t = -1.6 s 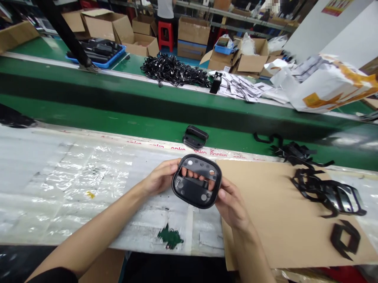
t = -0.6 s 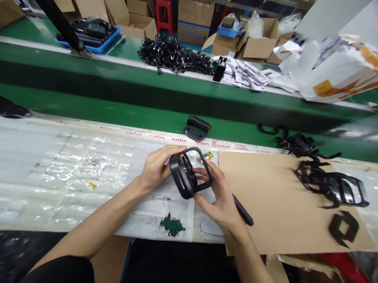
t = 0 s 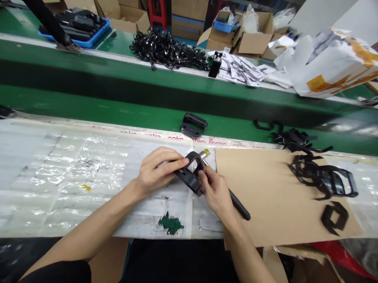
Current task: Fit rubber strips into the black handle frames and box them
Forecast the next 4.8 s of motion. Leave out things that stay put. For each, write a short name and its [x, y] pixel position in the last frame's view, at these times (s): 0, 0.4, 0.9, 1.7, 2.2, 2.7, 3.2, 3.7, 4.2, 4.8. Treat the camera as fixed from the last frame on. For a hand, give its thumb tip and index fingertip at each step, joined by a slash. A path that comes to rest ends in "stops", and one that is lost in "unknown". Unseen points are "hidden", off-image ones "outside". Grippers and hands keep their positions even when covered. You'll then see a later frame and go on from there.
black plastic handle frame: [191, 173] [187, 197] [187, 178] [175, 155] [166, 155] [174, 145] [169, 147] [169, 145] [173, 157] [177, 163]
yellow-tipped mallet with black grip: [225, 186] [225, 186] [225, 186] [217, 179] [218, 192] [221, 184] [216, 188] [217, 188] [214, 190] [237, 193]
left hand: [182, 165]/[190, 161] [183, 190]/[197, 186] [180, 162]/[186, 156] [173, 143]/[174, 135] [169, 174]/[174, 135] [177, 174]/[166, 123] [179, 173]/[160, 122] [183, 174]/[156, 121] [175, 147]/[180, 142] [183, 148]/[183, 151]
right hand: [198, 171]/[202, 182] [193, 182]/[200, 191] [209, 178]/[220, 190] [216, 182]/[218, 176] [214, 183]/[211, 184] [222, 186]/[208, 183] [221, 190]/[208, 187] [218, 190]/[206, 184] [213, 192]/[204, 185] [231, 195]/[225, 180]

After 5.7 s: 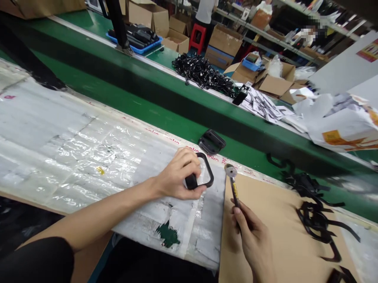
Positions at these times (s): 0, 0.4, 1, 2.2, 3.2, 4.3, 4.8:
black plastic handle frame: [198, 171] [199, 183] [205, 169] [200, 172] [203, 168] [212, 165] [309, 268]
left hand: [203, 186]/[197, 178] [205, 204]/[199, 199] [207, 190]/[208, 147] [207, 170]/[205, 155] [207, 181]/[210, 151] [203, 179]/[198, 173] [194, 169]/[194, 166]
right hand: [234, 207]/[230, 200] [227, 193]/[217, 188] [216, 173]/[213, 164] [212, 174]/[207, 171] [216, 175]/[210, 173] [216, 170]/[212, 173] outside/[322, 263]

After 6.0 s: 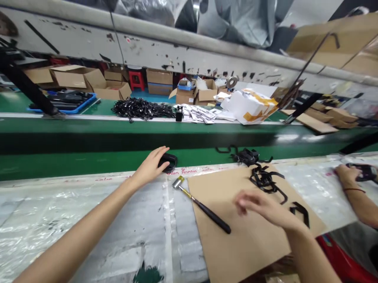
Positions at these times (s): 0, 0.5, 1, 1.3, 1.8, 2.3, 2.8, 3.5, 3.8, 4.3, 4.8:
black plastic handle frame: [168, 163] [166, 161] [165, 178] [164, 172] [162, 179] [165, 186] [173, 188] [170, 187] [168, 185] [167, 194] [166, 192]
black U-shaped rubber strip: [222, 151] [210, 150] [171, 162] [161, 167] [164, 174] [168, 182] [177, 178] [175, 171] [173, 170] [172, 174] [167, 172]
left hand: [167, 162]/[169, 152] [162, 158]/[161, 161] [159, 172]/[161, 171] [155, 171]/[159, 170] [155, 171]/[162, 174] [162, 175]/[164, 174] [167, 180]/[170, 176] [165, 177]/[169, 178] [164, 180]/[165, 182] [162, 177]/[169, 184] [159, 173]/[166, 186]
right hand: [237, 199]/[236, 207] [203, 149]/[204, 148] [172, 177]/[170, 176] [166, 181]/[161, 177] [160, 194]/[158, 192] [171, 177]/[167, 178] [175, 170]/[174, 173] [176, 169]/[176, 169] [175, 168]/[176, 169] [177, 175]/[174, 179] [175, 174]/[169, 176]

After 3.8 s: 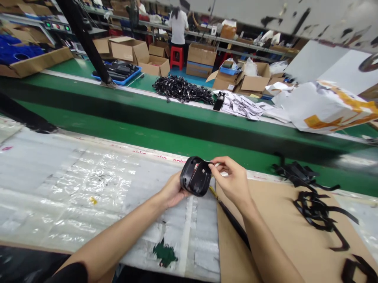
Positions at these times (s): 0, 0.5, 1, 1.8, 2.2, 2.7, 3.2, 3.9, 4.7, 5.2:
black plastic handle frame: [196, 176] [196, 186] [196, 184] [199, 181] [201, 185] [203, 185] [203, 184] [211, 180] [181, 176] [190, 184]
black U-shaped rubber strip: [205, 164] [214, 170] [208, 166] [194, 167] [189, 182] [191, 182] [192, 181] [200, 174] [173, 161] [183, 173]
left hand: [195, 172]/[195, 173] [195, 170]/[199, 177] [194, 164]/[197, 180] [197, 177]/[192, 171] [192, 162]/[198, 174] [192, 162]/[194, 173] [191, 161]/[193, 174] [194, 174]/[191, 189] [184, 166]/[178, 162] [182, 172]/[185, 164]
right hand: [211, 164]/[212, 165] [216, 175]/[213, 180] [212, 173]/[206, 173] [191, 201]/[204, 155] [201, 179]/[200, 163] [199, 178]/[199, 163] [198, 178]/[199, 163] [215, 177]/[208, 156] [191, 182]/[191, 172] [186, 181]/[191, 173]

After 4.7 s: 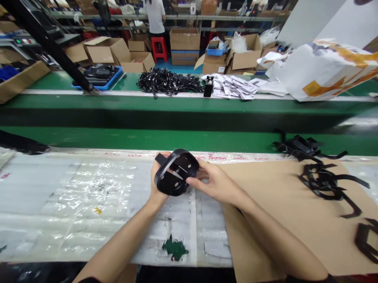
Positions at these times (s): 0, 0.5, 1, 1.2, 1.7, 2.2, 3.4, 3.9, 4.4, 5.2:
black plastic handle frame: [176, 172] [185, 179] [178, 166] [179, 171] [186, 173] [184, 171] [184, 176] [186, 176] [179, 173] [193, 179]
yellow-tipped mallet with black grip: [230, 200] [230, 200] [230, 200] [228, 199] [210, 204] [209, 206] [206, 213] [230, 204] [216, 206] [205, 177]
black U-shaped rubber strip: [161, 160] [174, 170] [169, 163] [169, 164] hidden hidden hidden hidden [169, 171] [179, 178]
left hand: [177, 162]/[172, 159] [175, 169]/[176, 160] [177, 154]/[169, 165] [182, 157]/[170, 166] [187, 161]/[176, 174] [183, 158]/[175, 170] [182, 162]/[174, 175] [182, 162]/[175, 176] [172, 155]/[166, 170] [172, 157]/[174, 160]
right hand: [186, 177]/[186, 166] [181, 176]/[187, 168] [221, 180]/[226, 180] [228, 195]/[232, 196] [214, 204]/[215, 206] [214, 203]/[211, 203] [215, 215]/[215, 221] [237, 215]/[229, 220] [223, 218]/[226, 228] [206, 178]/[206, 189]

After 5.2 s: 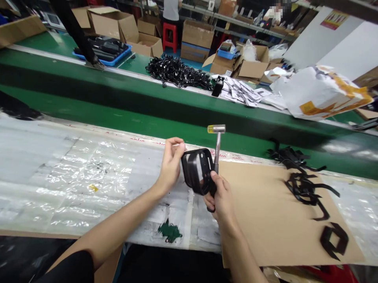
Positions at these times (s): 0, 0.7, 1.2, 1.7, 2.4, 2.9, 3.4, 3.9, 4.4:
black plastic handle frame: [198, 170] [188, 161] [196, 161] [193, 161] [191, 163] [182, 158] [196, 149] [199, 150] [195, 153]
yellow-tipped mallet with black grip: [216, 167] [230, 179] [213, 196] [232, 185] [204, 197] [216, 182] stops
black U-shaped rubber strip: [184, 167] hidden hidden hidden hidden hidden [183, 154] [186, 152] [183, 154]
left hand: [184, 145]/[185, 148] [187, 147]/[178, 160] [195, 152]/[184, 163] [192, 151]/[183, 164] [190, 151]/[183, 163] [171, 132]/[163, 153] [181, 135]/[183, 147] [192, 145]/[190, 153] [180, 134]/[185, 147]
right hand: [212, 170]/[208, 180] [228, 186]/[218, 189] [213, 203]/[203, 206] [233, 200]/[224, 203] [214, 205]/[212, 213] [225, 189]/[222, 180] [202, 164]/[203, 162] [202, 167]/[201, 165] [199, 169]/[198, 169]

